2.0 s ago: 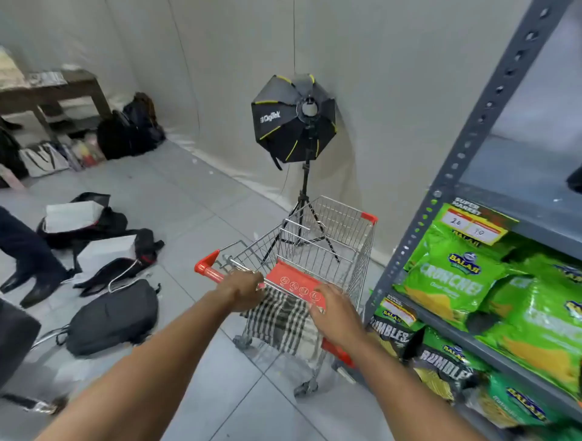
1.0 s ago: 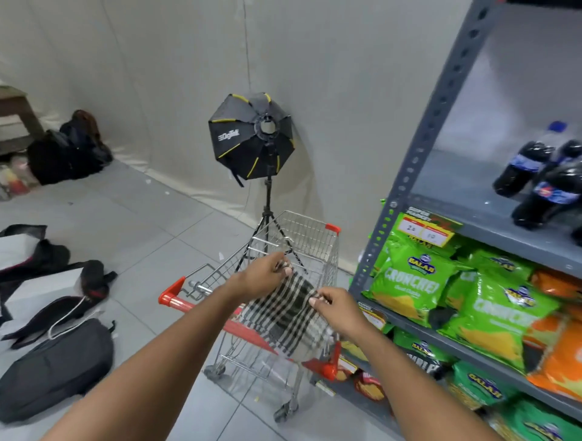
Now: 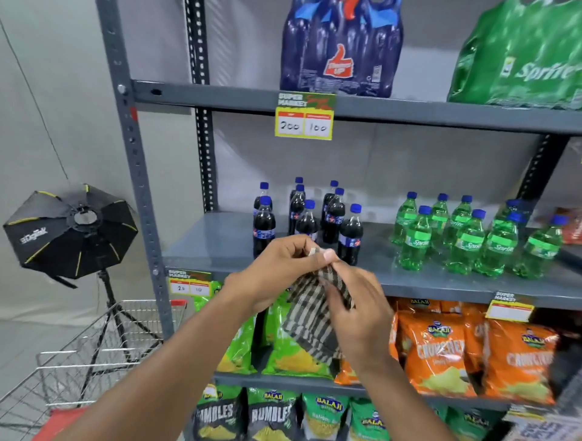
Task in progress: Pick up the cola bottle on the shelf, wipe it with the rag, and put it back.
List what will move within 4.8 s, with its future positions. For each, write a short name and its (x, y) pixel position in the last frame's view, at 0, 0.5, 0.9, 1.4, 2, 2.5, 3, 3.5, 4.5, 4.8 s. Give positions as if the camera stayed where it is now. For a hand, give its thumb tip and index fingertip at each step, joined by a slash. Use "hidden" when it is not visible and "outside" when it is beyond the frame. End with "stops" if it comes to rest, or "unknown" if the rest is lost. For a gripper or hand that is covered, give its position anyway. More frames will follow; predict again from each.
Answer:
checkered rag: (314, 309) (344, 290) (341, 287) (338, 272) (305, 263) (307, 276) (302, 281) (305, 257) (305, 292) (297, 284)
small cola bottle: (306, 227) (306, 227) (307, 235) (314, 222) (307, 214) (302, 221) (299, 223) (304, 225) (296, 240) (294, 234)
left hand: (332, 255)/(320, 263) (313, 198)/(308, 196) (325, 209)/(315, 215) (314, 182)/(328, 189) (312, 180)/(343, 188) (303, 180)/(338, 186) (300, 180)/(335, 188) (313, 187)/(340, 200) (293, 184)/(329, 192) (291, 189)/(323, 198)
right hand: (326, 281)/(338, 260) (354, 261)/(352, 238) (353, 262)/(351, 243) (350, 246)/(351, 225) (329, 251)/(311, 225) (327, 263)/(311, 236) (322, 264)/(314, 241) (309, 267)/(288, 254) (322, 260)/(313, 240) (307, 275)/(303, 248)

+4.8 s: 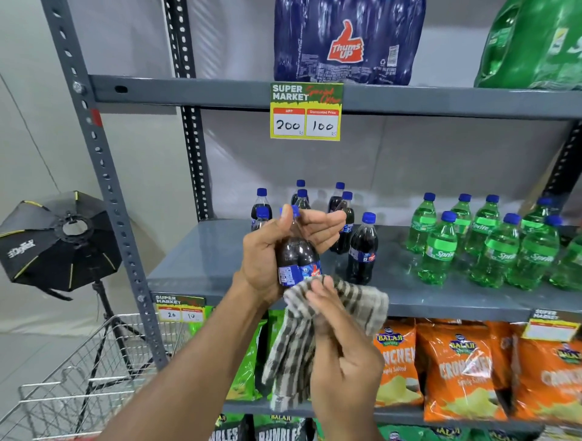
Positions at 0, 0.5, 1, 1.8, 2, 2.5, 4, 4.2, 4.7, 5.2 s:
checkered rag: (305, 332) (298, 330) (323, 316) (372, 354) (386, 353) (415, 348) (400, 338) (394, 318) (384, 330) (400, 344)
small cola bottle: (298, 264) (296, 258) (312, 246) (308, 249) (310, 250) (310, 239) stops
small cola bottle: (363, 249) (363, 249) (363, 249) (363, 249) (363, 249) (363, 249) (388, 263) (387, 250) (384, 257) (375, 264)
left hand: (293, 206)/(333, 217) (296, 201)/(329, 214) (318, 195)/(333, 208) (320, 213)/(320, 221) (324, 216)/(320, 219) (397, 222)/(373, 204) (395, 204)/(427, 208) (397, 205)/(431, 210) (393, 210)/(428, 216) (382, 202)/(413, 206)
right hand: (317, 316)/(311, 286) (317, 302)/(306, 278) (323, 326)/(295, 309) (394, 311)/(380, 293) (406, 310)/(396, 291) (433, 310)/(425, 293) (421, 315)/(406, 294) (426, 289)/(397, 271) (404, 304)/(387, 282) (416, 310)/(413, 284)

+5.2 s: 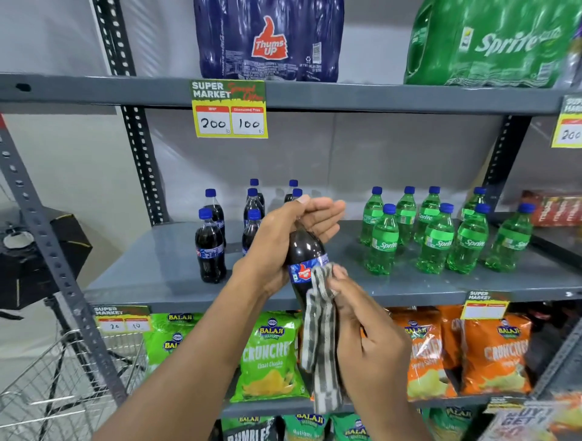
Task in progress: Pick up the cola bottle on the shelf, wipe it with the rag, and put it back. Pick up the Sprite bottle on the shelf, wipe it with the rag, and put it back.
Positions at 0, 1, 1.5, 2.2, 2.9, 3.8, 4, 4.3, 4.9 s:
checkered rag: (322, 336) (292, 318) (294, 314) (292, 343) (346, 355) (418, 354) (419, 354) (432, 358) (466, 344)
small cola bottle: (306, 259) (292, 238) (297, 244) (291, 265) (298, 260) (320, 247) (328, 239) stops
small green Sprite bottle: (384, 240) (384, 240) (384, 240) (384, 240) (384, 240) (384, 240) (384, 240) (384, 240) (401, 242)
left hand: (307, 198)/(334, 201) (289, 184)/(313, 190) (303, 198)/(328, 206) (295, 197)/(321, 208) (306, 199)/(317, 207) (321, 207)/(312, 207) (343, 202)/(320, 181) (409, 219)/(388, 200) (425, 206)/(422, 202)
right hand: (339, 302)/(336, 276) (323, 282)/(303, 261) (323, 280)/(304, 256) (313, 316)/(291, 298) (365, 316)/(351, 295) (419, 317)/(412, 297) (421, 318)/(413, 298) (434, 320)/(427, 302) (476, 312)/(471, 297)

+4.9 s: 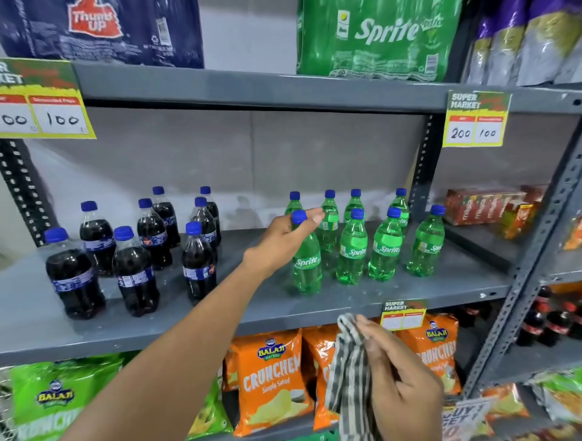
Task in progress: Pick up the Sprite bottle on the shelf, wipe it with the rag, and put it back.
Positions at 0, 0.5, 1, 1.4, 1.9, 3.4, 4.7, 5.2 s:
checkered rag: (350, 380) (280, 322) (246, 331) (245, 365) (223, 374) (233, 369) (320, 367) (350, 367)
small green Sprite bottle: (306, 255) (291, 242) (264, 246) (244, 262) (237, 257) (247, 253) (291, 250) (307, 250)
left hand: (323, 214)/(325, 209) (303, 212)/(329, 218) (270, 205)/(301, 214) (239, 199)/(275, 206) (230, 192)/(266, 198) (242, 188)/(277, 196) (300, 201)/(301, 212) (317, 208)/(318, 224)
right hand: (365, 339)/(359, 321) (307, 285)/(292, 260) (274, 296)/(256, 272) (273, 320)/(267, 294) (252, 340)/(239, 320) (269, 325)/(253, 306) (336, 326)/(330, 301) (367, 328)/(360, 306)

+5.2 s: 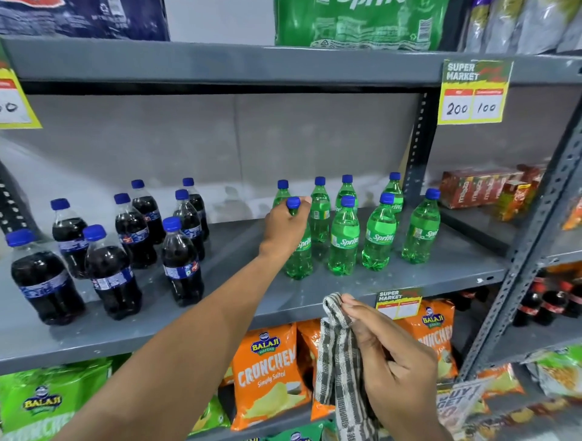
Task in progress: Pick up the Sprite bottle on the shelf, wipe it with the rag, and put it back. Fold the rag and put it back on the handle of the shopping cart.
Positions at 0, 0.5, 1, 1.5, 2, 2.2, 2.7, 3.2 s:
checkered rag: (340, 368) (340, 364) (315, 358) outside outside outside outside outside
left hand: (306, 197)/(307, 214) (314, 203)/(308, 205) (326, 262)/(320, 278) (119, 389)/(126, 351) outside unknown
right hand: (358, 325)/(350, 302) (355, 328)/(349, 304) (336, 317)/(336, 289) (152, 388)/(149, 364) outside outside outside outside

